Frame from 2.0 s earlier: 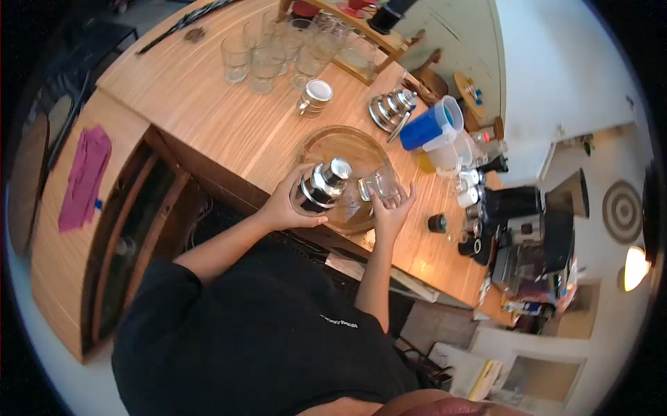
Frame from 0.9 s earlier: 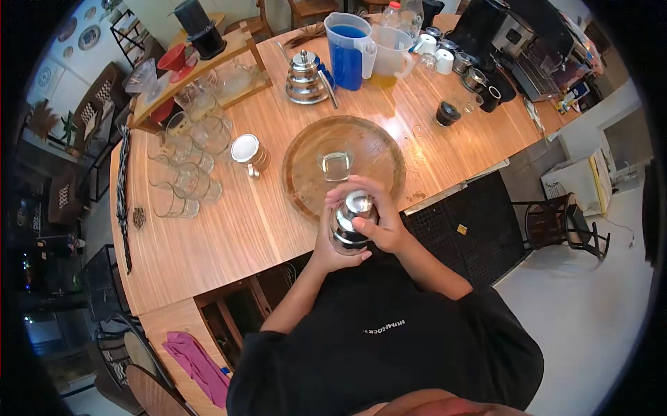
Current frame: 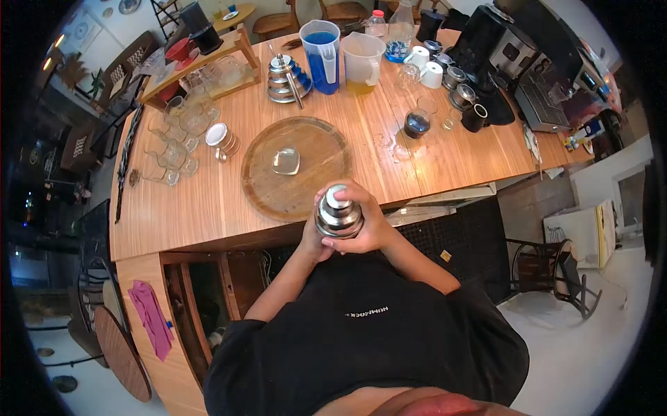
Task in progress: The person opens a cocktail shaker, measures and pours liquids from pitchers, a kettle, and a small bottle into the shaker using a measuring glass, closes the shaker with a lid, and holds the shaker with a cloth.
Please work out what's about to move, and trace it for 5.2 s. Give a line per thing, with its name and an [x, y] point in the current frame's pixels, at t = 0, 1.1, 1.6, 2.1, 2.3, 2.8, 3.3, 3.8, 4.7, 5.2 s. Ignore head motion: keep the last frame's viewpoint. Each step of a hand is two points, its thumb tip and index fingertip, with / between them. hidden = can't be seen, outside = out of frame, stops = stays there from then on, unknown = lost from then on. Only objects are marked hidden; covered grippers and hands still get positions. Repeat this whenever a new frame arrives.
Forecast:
steel cocktail shaker: [339, 214] [280, 264] [200, 279] [180, 276] [178, 267] [194, 265] [236, 272] [262, 262] [263, 243] [255, 239]
pink cloth: [151, 317] [151, 317] [151, 317] [151, 319] [155, 319] [177, 293] [247, 279] [243, 250] [188, 237] [122, 309]
left hand: [315, 197]/[339, 192] [262, 286]/[269, 260] [170, 305]/[161, 306] [174, 313]/[162, 319] [171, 324]/[167, 327] [148, 295]/[152, 282] [233, 265]/[227, 253] [250, 218]/[243, 210] [140, 253]/[147, 228] [129, 381]/[156, 354]
right hand: [326, 239]/[337, 191] [283, 299]/[271, 244] [204, 305]/[193, 263] [184, 301]/[177, 264] [180, 293]/[177, 257] [198, 293]/[190, 250] [243, 305]/[221, 250] [263, 294]/[251, 237] [257, 281]/[260, 218] [252, 281]/[252, 217]

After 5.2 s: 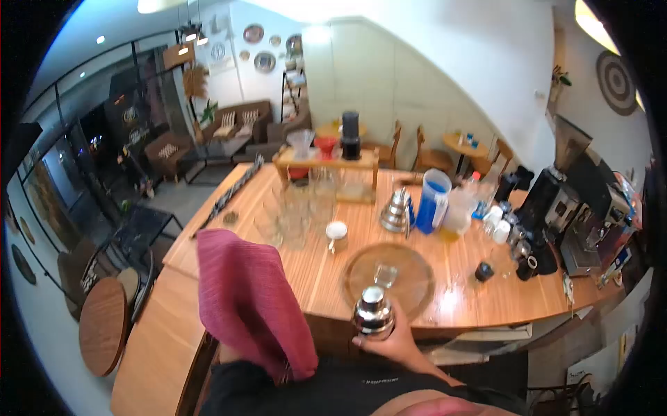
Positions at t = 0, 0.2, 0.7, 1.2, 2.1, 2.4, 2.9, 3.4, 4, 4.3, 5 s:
steel cocktail shaker: [373, 313] [369, 310] [365, 313] [360, 322] [372, 330] [375, 332] [342, 329] [351, 333] [354, 365] [340, 390] [338, 397]
pink cloth: [253, 302] [273, 302] [309, 322] [319, 326] [350, 333] [354, 346] [330, 350] [327, 332] [335, 357] [320, 396] [308, 407]
left hand: [255, 358]/[293, 351] [291, 277]/[302, 267] [357, 294]/[353, 286] [337, 322]/[348, 301] [354, 312]/[355, 301] [367, 332]/[361, 315] [315, 313]/[332, 309] [333, 314]/[335, 306] [337, 339]/[340, 337] [318, 367]/[319, 356] [336, 399]/[324, 371]
right hand: [357, 343]/[373, 298] [352, 338]/[372, 293] [350, 337]/[372, 308] [353, 348]/[365, 310] [365, 359]/[374, 327] [364, 368]/[376, 324] [357, 349]/[342, 338] [341, 357]/[353, 330] [341, 383]/[368, 351] [329, 413]/[349, 380] outside/[344, 390]

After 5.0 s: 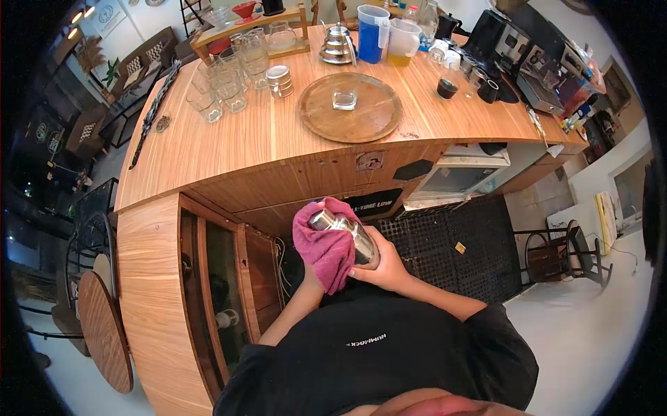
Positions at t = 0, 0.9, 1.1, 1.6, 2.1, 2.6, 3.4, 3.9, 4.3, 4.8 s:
steel cocktail shaker: [349, 237] [461, 209] [468, 211] [460, 227] [447, 209] [424, 196] [355, 183] [324, 200] [295, 218] [332, 203]
pink cloth: [324, 245] [423, 212] [428, 211] [418, 231] [415, 239] [403, 231] [339, 223] [319, 240] [308, 257] [212, 255]
left hand: [349, 237]/[320, 206] [472, 210]/[450, 171] [478, 208]/[466, 172] [446, 200]/[459, 203] [459, 230]/[462, 212] [443, 214]/[427, 179] [369, 212]/[355, 184] [328, 204]/[328, 185] [311, 223]/[305, 202] [191, 228]/[194, 238]
right hand: [347, 273]/[351, 231] [446, 237]/[452, 208] [453, 240]/[466, 206] [481, 244]/[442, 235] [473, 221]/[456, 227] [455, 216]/[427, 202] [342, 205]/[359, 144] [305, 220]/[327, 170] [281, 241]/[284, 196] [328, 197]/[359, 146]

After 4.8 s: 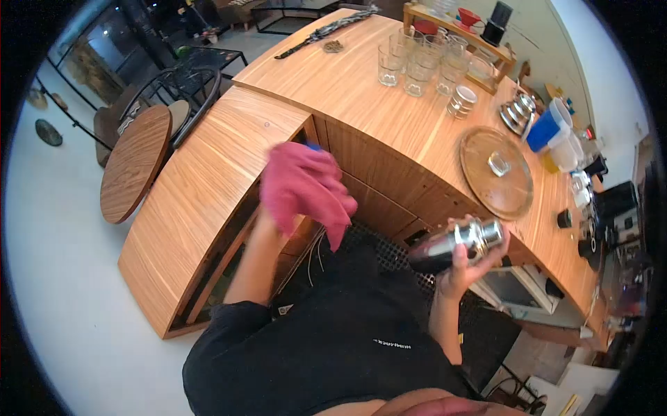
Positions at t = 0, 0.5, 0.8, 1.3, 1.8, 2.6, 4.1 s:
steel cocktail shaker: [455, 246] [498, 218] [527, 212] [531, 209] [538, 205] [531, 197] [533, 192]
pink cloth: [304, 190] [222, 156] stops
left hand: [332, 165]/[324, 174] [309, 107]/[298, 100] [561, 46]/[596, 162] [571, 87]/[604, 202] [565, 76]/[605, 186] [542, 58]/[596, 162] [511, 46]/[593, 148]
right hand: [461, 243]/[503, 224] [504, 216]/[524, 198] [522, 202]/[544, 194] [536, 200]/[558, 199] [546, 197]/[568, 201] [539, 193]/[563, 194] [538, 184]/[564, 193]

